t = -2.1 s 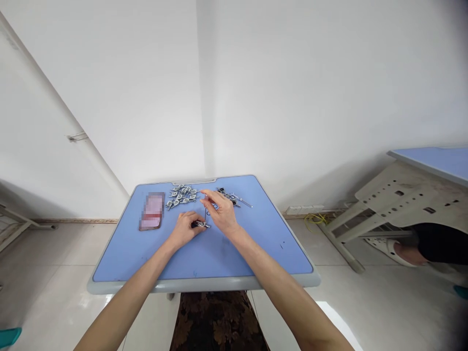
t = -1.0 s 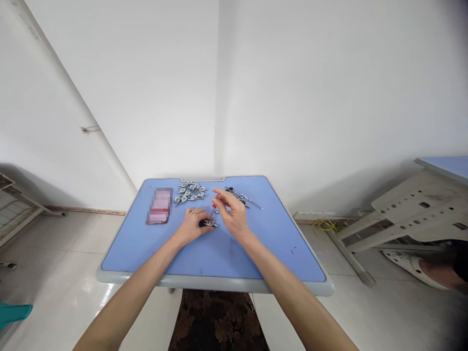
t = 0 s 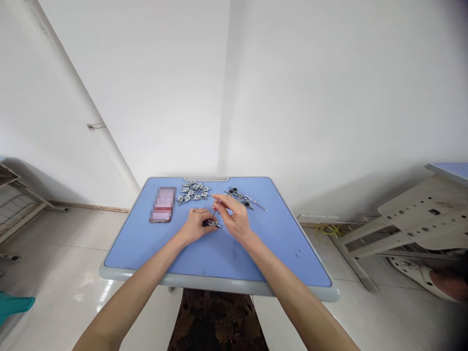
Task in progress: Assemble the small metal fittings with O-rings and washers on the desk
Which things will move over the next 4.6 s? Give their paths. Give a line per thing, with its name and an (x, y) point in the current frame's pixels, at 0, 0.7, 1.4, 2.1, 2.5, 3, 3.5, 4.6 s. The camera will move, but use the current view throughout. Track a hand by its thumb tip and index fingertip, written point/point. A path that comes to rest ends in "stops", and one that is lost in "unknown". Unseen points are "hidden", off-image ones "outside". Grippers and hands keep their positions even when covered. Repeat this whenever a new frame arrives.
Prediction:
right hand: (217, 204)/(210, 197) (216, 204)/(208, 198) (209, 204)/(202, 199) (225, 197)/(221, 191) (225, 197)/(220, 191) (223, 199)/(218, 193) (217, 199)/(213, 195) (217, 199)/(212, 195)

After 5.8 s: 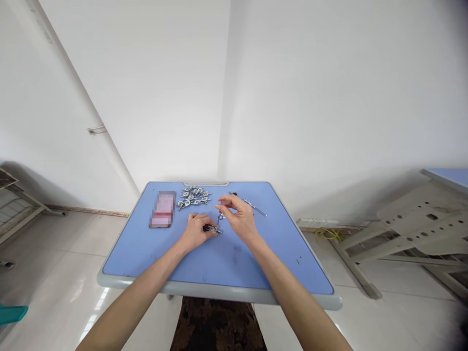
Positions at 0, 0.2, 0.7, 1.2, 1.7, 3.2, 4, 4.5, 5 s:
small red-handled screwdriver: (219, 214) (221, 213) (221, 215) (231, 205) (230, 207) (223, 214) stops
right hand: (218, 204)/(218, 202) (220, 203)/(218, 198) (217, 205)/(217, 202) (241, 190)/(239, 189) (235, 193)/(234, 190) (226, 198)/(224, 194) (224, 199)/(222, 195) stops

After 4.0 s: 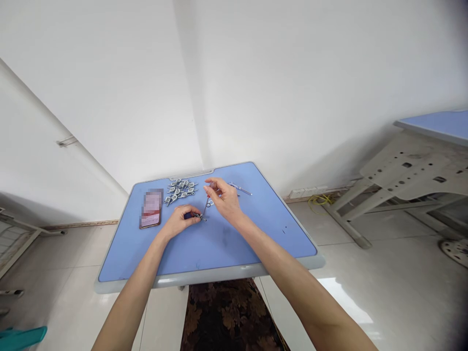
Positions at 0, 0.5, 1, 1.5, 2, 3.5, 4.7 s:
right hand: (206, 187)/(204, 183) (206, 187)/(204, 183) (205, 188)/(203, 185) (204, 189)/(203, 186) (203, 190)/(201, 186) (203, 196)/(195, 184) (200, 195)/(194, 185)

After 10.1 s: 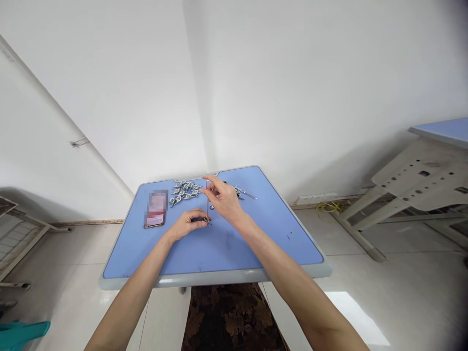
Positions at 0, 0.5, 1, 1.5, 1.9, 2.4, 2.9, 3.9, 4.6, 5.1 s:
right hand: (202, 189)/(201, 179) (202, 195)/(198, 188) (207, 193)/(196, 185) (207, 192)/(198, 186) (204, 192)/(203, 191) (213, 190)/(204, 183) (214, 190)/(207, 183) (205, 195)/(199, 189) (208, 191)/(200, 185) (206, 191)/(202, 188)

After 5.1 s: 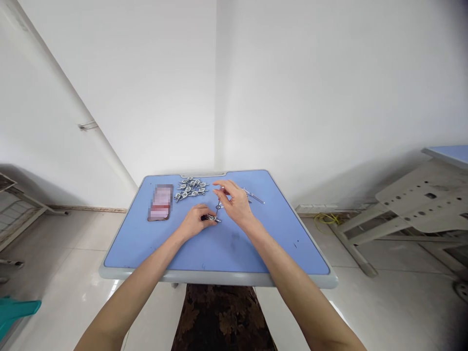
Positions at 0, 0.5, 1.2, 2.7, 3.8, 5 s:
small red-handled screwdriver: (219, 203) (219, 204) (218, 203) (217, 206) (219, 225) (217, 223)
black and silver metal fitting: (210, 217) (211, 218) (211, 218) (210, 216) (209, 231) (212, 240)
left hand: (217, 221)/(217, 218) (217, 222)/(217, 218) (217, 222)/(217, 218) (215, 221)/(218, 215) (215, 235)/(217, 228) (214, 241)/(217, 239)
right hand: (216, 190)/(212, 187) (215, 191)/(213, 189) (219, 191)/(211, 184) (220, 197)/(214, 185) (222, 219)/(216, 197) (215, 212)/(213, 211)

